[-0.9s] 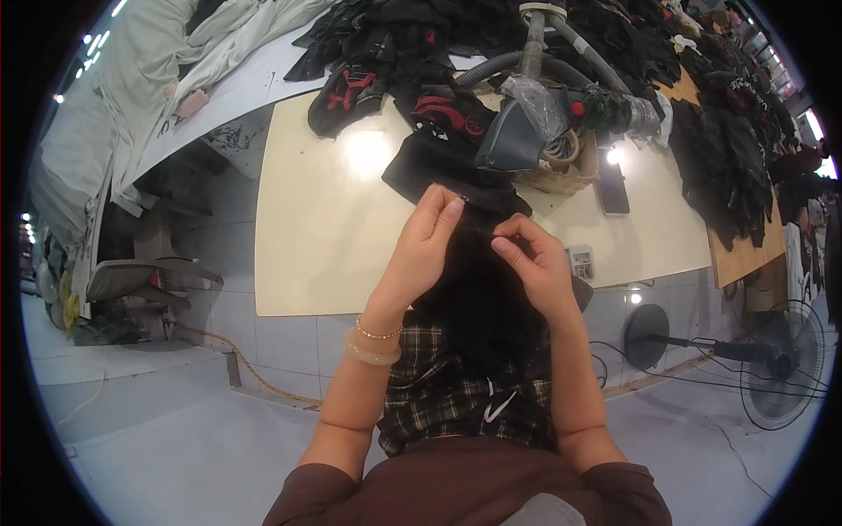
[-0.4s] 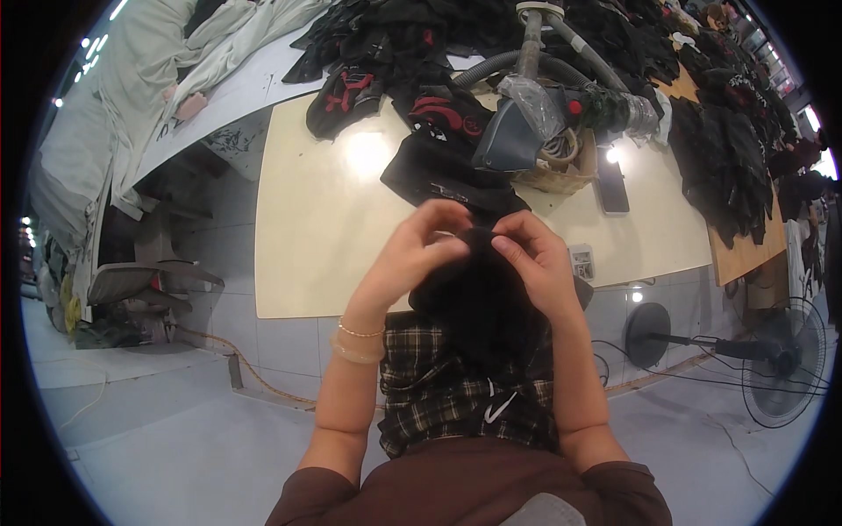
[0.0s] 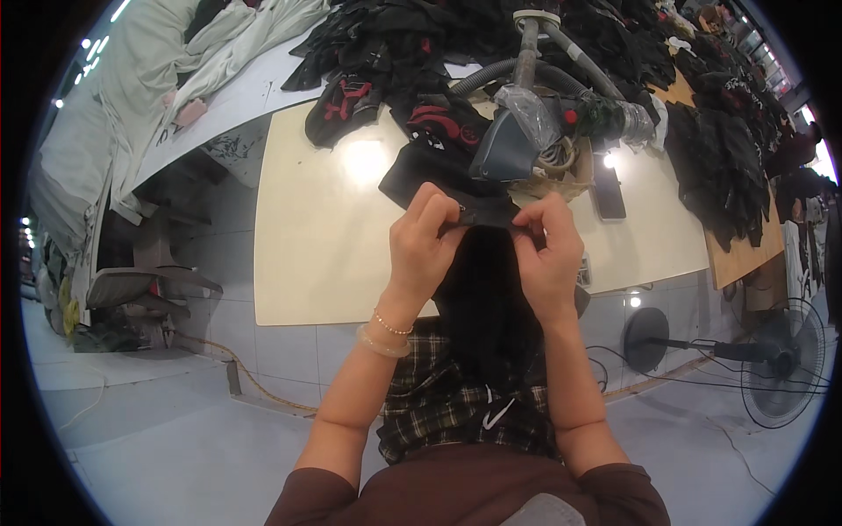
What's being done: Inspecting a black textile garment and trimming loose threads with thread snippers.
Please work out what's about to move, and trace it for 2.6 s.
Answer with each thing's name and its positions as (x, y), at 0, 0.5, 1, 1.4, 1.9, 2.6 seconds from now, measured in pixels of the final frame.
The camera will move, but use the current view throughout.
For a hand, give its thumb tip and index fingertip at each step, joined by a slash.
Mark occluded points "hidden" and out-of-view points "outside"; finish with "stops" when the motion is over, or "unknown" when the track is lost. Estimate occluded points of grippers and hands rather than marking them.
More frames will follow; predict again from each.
black garment: (485, 296) (485, 278) stops
left hand: (464, 222)/(450, 217) (467, 196)/(445, 193) (471, 191)/(444, 196) (457, 203)/(440, 205) (467, 188)/(443, 192) (468, 189)/(438, 196)
right hand: (516, 229)/(522, 223) (508, 204)/(525, 213) (508, 201)/(525, 213) (515, 211)/(533, 220) stops

